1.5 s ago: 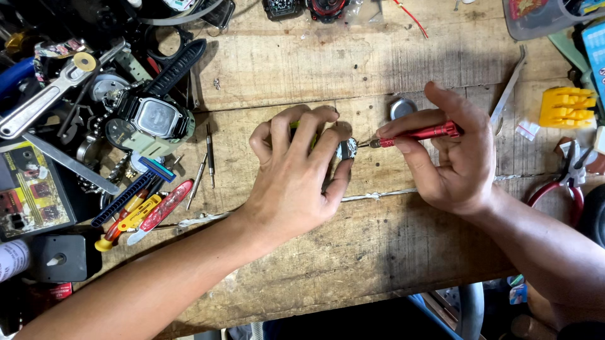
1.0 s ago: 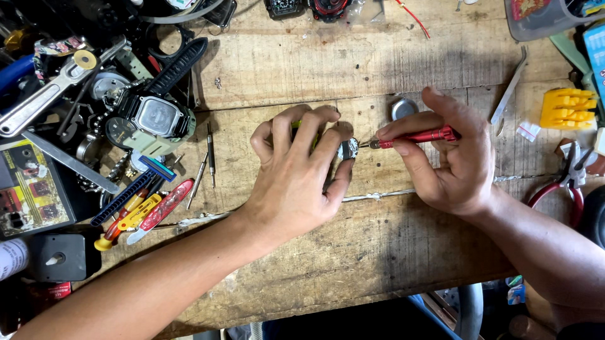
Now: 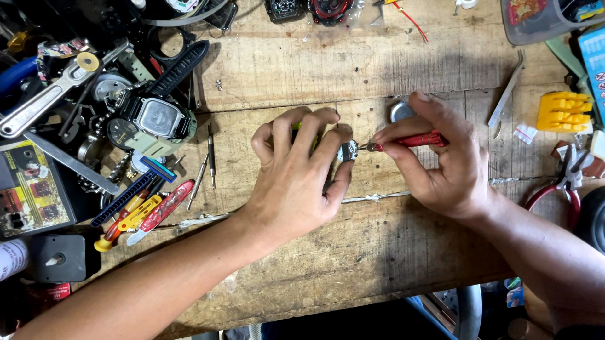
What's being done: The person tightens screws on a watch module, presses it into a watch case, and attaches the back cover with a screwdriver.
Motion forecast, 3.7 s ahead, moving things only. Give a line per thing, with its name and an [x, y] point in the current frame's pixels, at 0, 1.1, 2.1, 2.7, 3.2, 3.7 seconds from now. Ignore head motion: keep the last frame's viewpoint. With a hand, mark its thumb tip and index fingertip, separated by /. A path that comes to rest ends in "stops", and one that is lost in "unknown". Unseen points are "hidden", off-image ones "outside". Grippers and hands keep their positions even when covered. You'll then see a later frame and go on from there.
red precision screwdriver: [406, 142] [391, 150] [390, 147] [397, 150] [395, 155] [403, 153]
right hand: [386, 143]/[415, 97] [376, 158]/[397, 123] [402, 153]/[401, 116] [379, 165]/[406, 98] [386, 165]/[385, 145] [378, 163]/[381, 146]

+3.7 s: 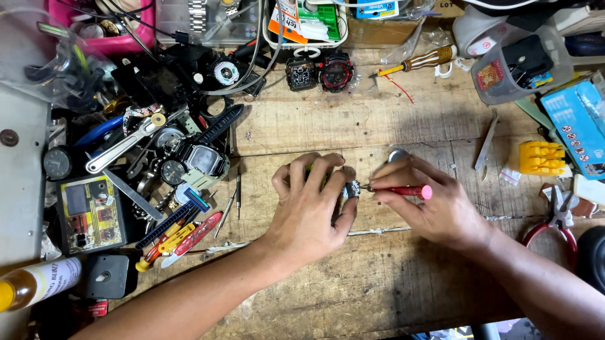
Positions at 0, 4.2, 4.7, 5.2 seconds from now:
red precision screwdriver: [397, 191] hidden [505, 132] [467, 144]

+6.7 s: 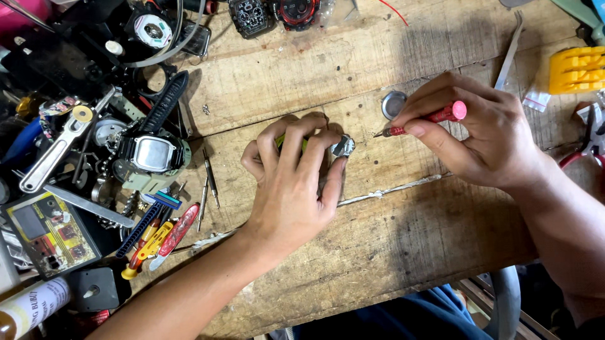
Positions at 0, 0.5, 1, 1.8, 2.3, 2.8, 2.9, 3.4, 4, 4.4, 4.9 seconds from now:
red precision screwdriver: [421, 123] [422, 122] [423, 123] [421, 123] [428, 121] [409, 120] [407, 119] [404, 118] [402, 119] [403, 123] [399, 136]
left hand: [341, 162]/[338, 138] [347, 162]/[332, 137] [338, 155]/[331, 126] [342, 157]/[337, 132] [339, 154]/[339, 138] [340, 155]/[338, 137] [340, 155]/[338, 137] [338, 155]/[338, 139] [337, 154]/[337, 139] [336, 154]/[338, 138] [337, 155]/[342, 141]
right hand: [407, 120]/[402, 119] [409, 121]/[402, 120] [409, 121]/[404, 119] [407, 122]/[402, 119] [416, 117]/[408, 119] [406, 110]/[394, 109] [404, 109]/[393, 111] [402, 107]/[394, 121] [397, 109]/[392, 110] [394, 115]/[393, 117] [385, 133]/[386, 129]

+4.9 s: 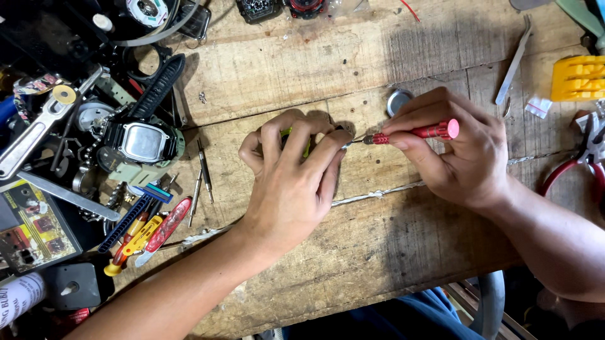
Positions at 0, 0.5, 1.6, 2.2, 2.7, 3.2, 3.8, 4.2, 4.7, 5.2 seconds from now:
red precision screwdriver: [406, 135] [403, 146] [381, 155] [368, 153] [367, 143] [362, 146] [360, 146] [359, 148] [367, 144] [364, 147]
left hand: [340, 151]/[347, 137] [339, 156]/[350, 140] [339, 161]/[348, 139] [334, 160]/[347, 141] [336, 159]/[346, 143] [337, 160]/[344, 139] [338, 160]/[344, 141] [336, 160]/[343, 142] [336, 159]/[346, 138] [338, 156]/[333, 118]
right hand: [392, 131]/[394, 126] [378, 154]/[383, 140] [387, 176]/[378, 145] [405, 160]/[395, 166] [364, 153]/[384, 149] [376, 153]/[382, 160] [366, 155]/[378, 157] [382, 148]/[384, 162] [372, 149]/[390, 158] [373, 158]/[382, 155]

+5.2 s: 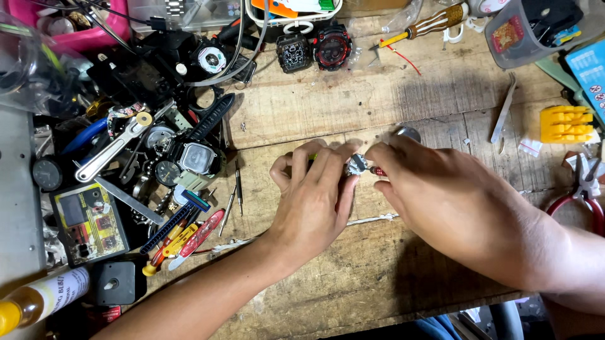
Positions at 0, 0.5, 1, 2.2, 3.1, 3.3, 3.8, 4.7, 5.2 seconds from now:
red precision screwdriver: [379, 171] [382, 169] [379, 171] [427, 147] [471, 120] [467, 121] [459, 128] [435, 139] [429, 143]
left hand: [357, 178]/[354, 146] [357, 179]/[351, 143] [357, 178]/[351, 142] [350, 177]/[354, 140] [358, 184]/[356, 144] [361, 180]/[354, 153] [357, 180]/[358, 143] [353, 179]/[357, 149] [353, 175]/[363, 160]
right hand: [386, 180]/[394, 178] [387, 174]/[400, 179] [380, 176]/[392, 177] [416, 168]/[414, 144] [484, 115]/[467, 114] [479, 118]/[462, 114] [468, 126]/[450, 123] [448, 136]/[432, 132] [435, 137]/[426, 133]

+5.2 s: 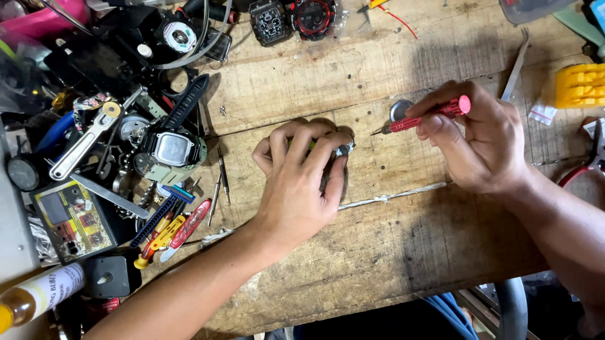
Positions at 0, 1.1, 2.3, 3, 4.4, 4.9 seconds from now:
red precision screwdriver: [423, 119] [416, 119] [399, 158] [392, 167] [392, 150] [380, 141]
right hand: [429, 112]/[419, 108] [419, 113]/[410, 109] [401, 168]/[394, 152] [394, 177]/[388, 162] [369, 161]/[395, 143] [356, 149]/[400, 136]

